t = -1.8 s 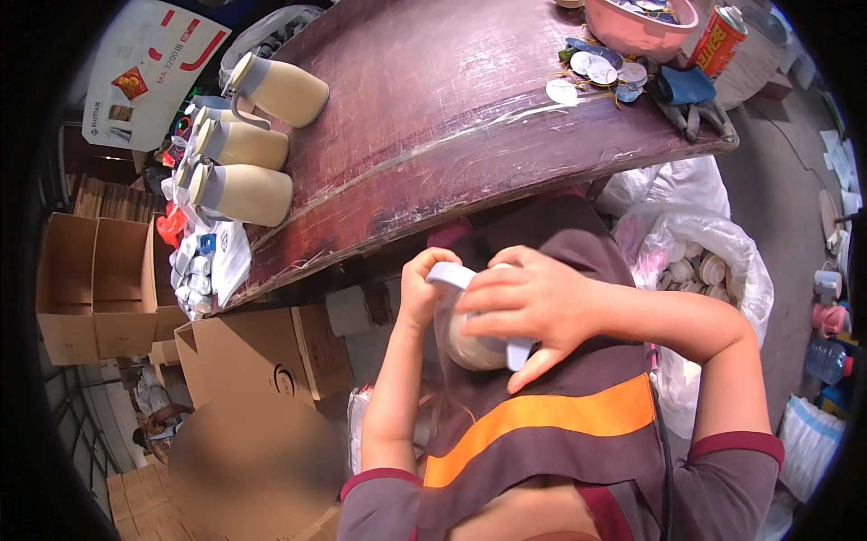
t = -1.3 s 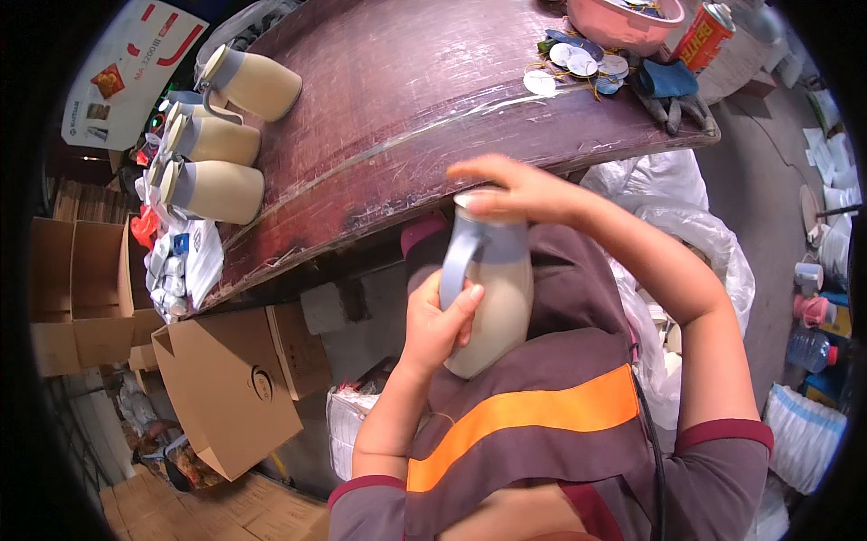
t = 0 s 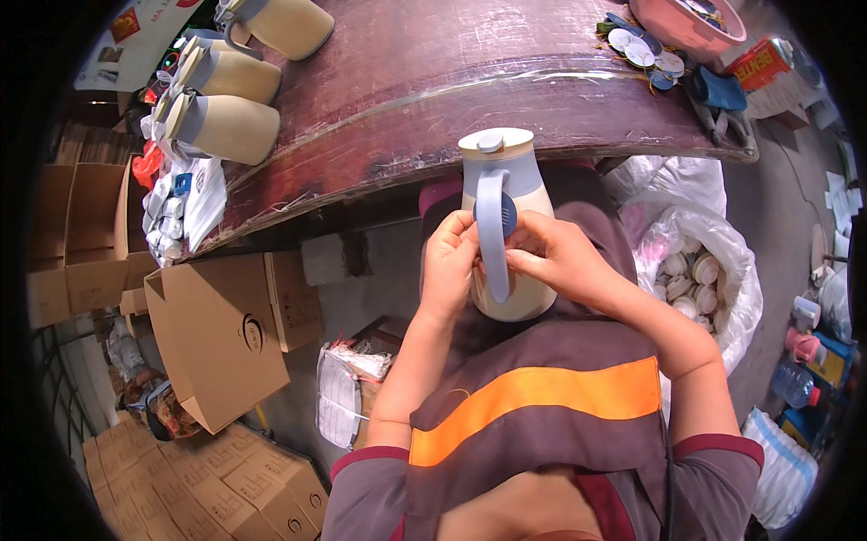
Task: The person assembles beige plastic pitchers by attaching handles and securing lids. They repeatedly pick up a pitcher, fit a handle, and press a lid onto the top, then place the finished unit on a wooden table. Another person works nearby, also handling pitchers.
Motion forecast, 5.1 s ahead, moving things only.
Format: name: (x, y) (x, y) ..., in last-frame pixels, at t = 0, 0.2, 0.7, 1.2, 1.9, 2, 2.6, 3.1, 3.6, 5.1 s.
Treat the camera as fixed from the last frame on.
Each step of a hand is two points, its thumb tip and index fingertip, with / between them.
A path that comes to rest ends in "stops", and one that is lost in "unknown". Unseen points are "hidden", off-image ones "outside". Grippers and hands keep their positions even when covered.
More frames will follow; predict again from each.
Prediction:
beige pitcher with blue-grey handle: (508, 227) (509, 229) (510, 231) (513, 229) (500, 228) (500, 228) (500, 228) (500, 228) (506, 243) (480, 275)
cream pitcher lid: (494, 141) (497, 141) (501, 141) (503, 144) (494, 140) (494, 140) (494, 140) (494, 140) (511, 149) (493, 196)
round blue and white hang tag: (505, 215) (506, 222) (517, 226) (516, 246) (460, 211) (458, 211) (514, 245) (529, 231) (587, 196) (546, 251)
left hand: (479, 219)/(487, 219) (481, 227)/(492, 229) (491, 239)/(497, 231) (493, 243)/(504, 241) (459, 227)/(462, 233) (458, 225)/(459, 237) (485, 271)/(487, 254) (532, 278)/(504, 218) (482, 245)/(480, 249) (426, 288)/(434, 274)
right hand: (506, 255)/(500, 237) (505, 253)/(508, 243) (512, 257)/(506, 255) (514, 264)/(498, 248) (556, 243)/(545, 239) (568, 235)/(554, 240) (534, 267)/(494, 220) (512, 281)/(522, 246) (578, 208)/(603, 212) (549, 260)/(563, 262)

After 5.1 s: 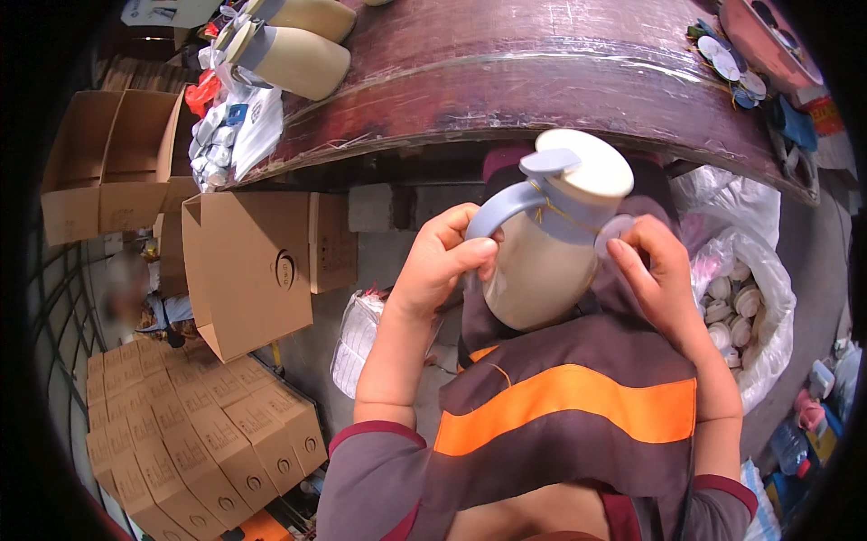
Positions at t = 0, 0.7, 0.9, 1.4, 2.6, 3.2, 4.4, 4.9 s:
beige pitcher with blue-grey handle: (549, 243) (364, 131) (387, 67) (398, 54) (344, 4) outside outside outside
cream pitcher lid: (583, 162) (326, 42) outside (334, 14) outside outside outside outside
round blue and white hang tag: (614, 237) (338, 100) (338, 68) (343, 74) (288, 11) outside outside outside
left hand: (488, 246)/(498, 234) (318, 132)/(318, 111) (305, 109)/(304, 89) (459, 142)/(451, 133) (320, 41)/(319, 49) (343, 26)/(336, 29) (443, 72)/(433, 63) (439, 72)/(435, 63)
right hand: (615, 246)/(628, 252) (587, 279)/(593, 263) (577, 281)/(583, 263) (576, 292)/(580, 277) (580, 270)/(584, 259) (580, 266)/(585, 254) (617, 92)/(611, 89) outside

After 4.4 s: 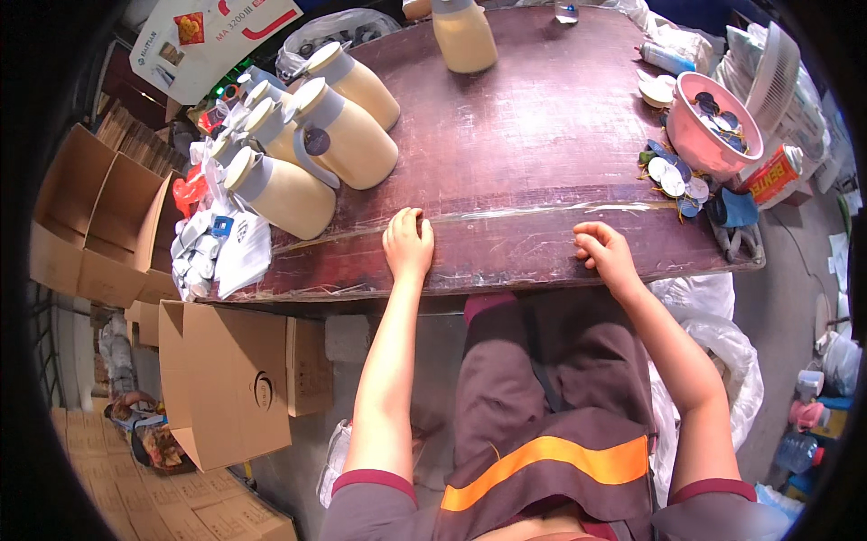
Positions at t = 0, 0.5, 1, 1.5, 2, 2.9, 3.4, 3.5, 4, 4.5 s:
beige pitcher with blue-grey handle: (463, 35) (559, 116) (550, 293) (546, 341) (575, 370) (558, 389) (577, 362) (572, 364) (575, 394) (573, 356)
cream pitcher lid: hidden hidden hidden hidden (669, 384) (607, 400) (626, 316) (623, 315) (616, 340) (587, 283)
left hand: (425, 222)/(416, 212) (423, 222)/(419, 213) (466, 236)/(470, 216) (536, 310)/(538, 303) (564, 377)/(564, 363) (544, 348)/(549, 334) (591, 391)/(585, 364) (595, 395)/(590, 366) (551, 381)/(546, 376) (568, 356)/(564, 358)
right hand: (580, 237)/(574, 232) (545, 79)/(550, 48) (615, 326)/(643, 318) (676, 385)/(679, 389) (686, 374)/(685, 371) (586, 429)/(585, 395) (611, 328)/(611, 299) (610, 323)/(612, 294) (595, 367)/(585, 331) (665, 179)/(686, 166)

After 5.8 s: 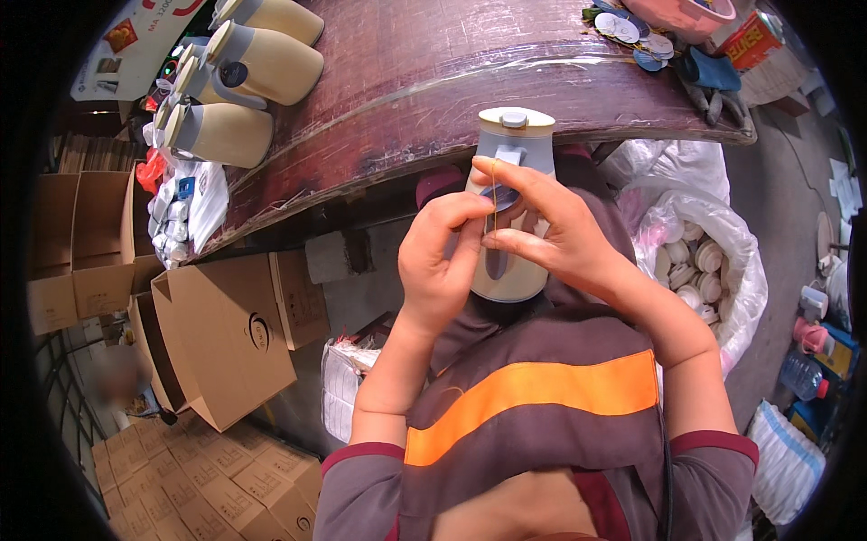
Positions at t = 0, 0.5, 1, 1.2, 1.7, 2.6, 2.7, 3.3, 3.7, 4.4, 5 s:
beige pitcher with blue-grey handle: (512, 210) (508, 213) (512, 228) (503, 230) (509, 233) (516, 246) (517, 245) (346, 159) (242, 123) stops
cream pitcher lid: (516, 119) (508, 122) (514, 142) (501, 144) (505, 147) (532, 159) (531, 158) (293, 77) (189, 112) stops
round blue and white hang tag: (500, 197) (564, 129) (597, 191) (568, 189) (527, 193) (495, 180) (495, 182) (299, 146) (199, 144) stops
left hand: (479, 221)/(481, 205) (489, 208)/(500, 219) (483, 235)/(480, 245) (472, 237)/(469, 242) (495, 241)/(488, 243) (511, 253)/(507, 245) (513, 253)/(511, 242) (311, 218)/(313, 229) (326, 178)/(315, 175) (324, 135)/(310, 131) (326, 137)/(311, 132)
right hand: (494, 239)/(482, 166) (558, 156)/(546, 135) (584, 190)/(576, 166) (568, 207)/(557, 185) (539, 205)/(530, 177) (526, 208)/(518, 182) (528, 202)/(518, 174) (549, 215)/(555, 169) (547, 239)/(545, 207) (523, 269)/(522, 249) (530, 198)/(527, 189)

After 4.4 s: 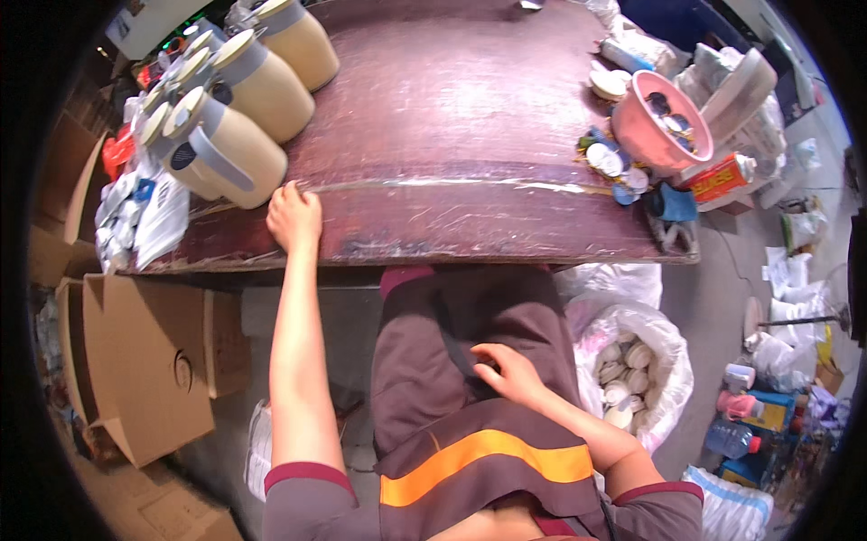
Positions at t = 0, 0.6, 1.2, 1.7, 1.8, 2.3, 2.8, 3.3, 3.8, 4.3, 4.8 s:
right hand: (480, 369)/(478, 349) (490, 302)/(488, 293) (490, 303)/(488, 300) (507, 294)/(503, 291) (511, 296)/(507, 293) (505, 297)/(504, 295) (500, 291)/(508, 296) (498, 294)/(505, 290) (486, 302)/(492, 298) (488, 298)/(493, 300) (520, 177)/(519, 159)

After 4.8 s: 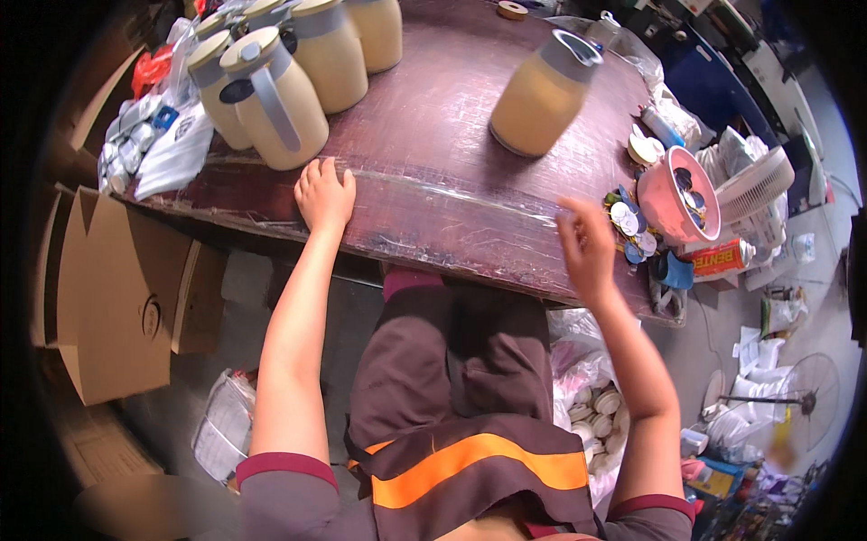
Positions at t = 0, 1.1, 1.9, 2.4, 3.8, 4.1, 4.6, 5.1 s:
beige pitcher with blue-grey handle: (543, 97) (555, 235) (553, 216) (609, 220) (480, 338) (487, 341) (485, 340) (478, 347)
cream pitcher lid: hidden hidden hidden hidden hidden hidden (592, 393) (544, 357)
left hand: (346, 172)/(328, 159) (349, 168)/(333, 154) (346, 173)/(331, 159) (346, 172)/(332, 158) (493, 382)/(485, 357) (492, 384)/(484, 362) (488, 383)/(483, 364) (466, 388)/(470, 372)
right hand: (560, 218)/(565, 201) (598, 222)/(616, 198) (586, 210)/(606, 185) (687, 203)/(686, 195) (566, 434)/(570, 432) (545, 428)/(558, 418) (585, 403)/(594, 388) (526, 376)/(546, 307)

